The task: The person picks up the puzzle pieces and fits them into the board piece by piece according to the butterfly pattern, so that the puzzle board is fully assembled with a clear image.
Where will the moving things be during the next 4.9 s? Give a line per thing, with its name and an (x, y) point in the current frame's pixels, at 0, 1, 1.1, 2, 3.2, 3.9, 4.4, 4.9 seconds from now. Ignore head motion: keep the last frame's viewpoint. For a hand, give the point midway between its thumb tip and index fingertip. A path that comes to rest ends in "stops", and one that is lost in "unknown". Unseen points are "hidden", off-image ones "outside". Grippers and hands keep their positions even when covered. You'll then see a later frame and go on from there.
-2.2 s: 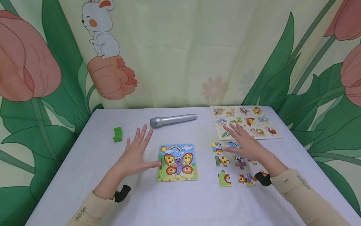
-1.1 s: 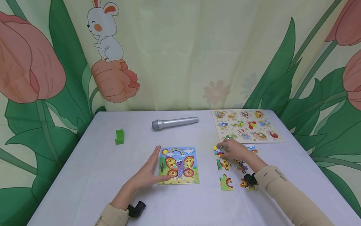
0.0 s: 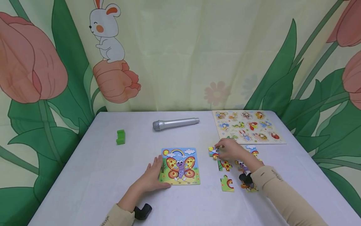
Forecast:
sun corner puzzle piece: (214, 151) (188, 153) (186, 154) (169, 153) stops
right hand: (218, 153) (192, 156) (191, 157) (175, 157) (171, 156) (183, 150) (202, 145) (223, 149)

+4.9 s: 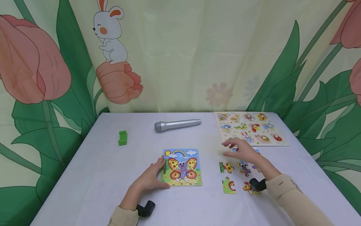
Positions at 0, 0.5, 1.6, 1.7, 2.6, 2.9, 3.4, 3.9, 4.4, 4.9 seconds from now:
rainbow sky puzzle piece: (235, 150) (237, 151) (237, 152) (237, 152) (219, 149) (209, 149) (192, 153) (181, 154) stops
right hand: (225, 150) (238, 152) (241, 154) (242, 154) (224, 151) (213, 151) (196, 154) (185, 156) (182, 158) (182, 158)

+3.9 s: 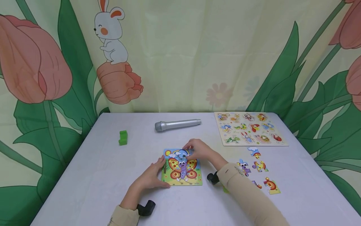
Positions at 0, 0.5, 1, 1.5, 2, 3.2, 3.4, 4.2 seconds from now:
right hand: (185, 156) (182, 157) (182, 158) (182, 158) (185, 154) (231, 147) (240, 146) (257, 151)

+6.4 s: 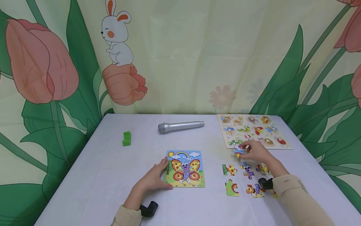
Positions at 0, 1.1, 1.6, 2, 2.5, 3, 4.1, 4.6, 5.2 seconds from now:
cloud corner puzzle piece: (239, 153) (199, 156) stops
right hand: (242, 153) (202, 158) (197, 159) (196, 160) (196, 160) (196, 158) (223, 163) (231, 168) (233, 171)

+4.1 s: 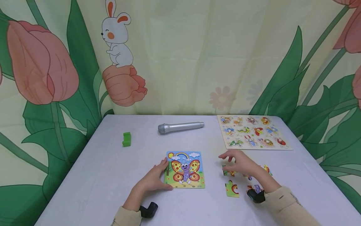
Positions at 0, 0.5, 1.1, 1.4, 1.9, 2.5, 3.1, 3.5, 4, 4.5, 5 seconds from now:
tree and yellow wing puzzle piece: (228, 171) (229, 170) (229, 170) (229, 170) (226, 168) (204, 164) (180, 166) (175, 167) stops
right hand: (223, 164) (231, 168) (232, 171) (232, 172) (229, 170) (207, 166) (185, 170) (178, 170) stops

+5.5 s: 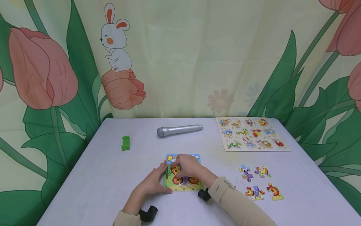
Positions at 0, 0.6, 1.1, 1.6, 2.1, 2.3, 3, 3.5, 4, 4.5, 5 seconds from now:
purple butterfly face puzzle piece: (246, 173) (246, 173) (246, 173) (246, 173) (246, 173) (246, 173) (246, 173) (247, 173) (247, 173) (238, 170) (219, 168)
right hand: (174, 174) (174, 175) (174, 173) (183, 169) (205, 165) (215, 164) (243, 166) (251, 173) (250, 175) (242, 172) (224, 171)

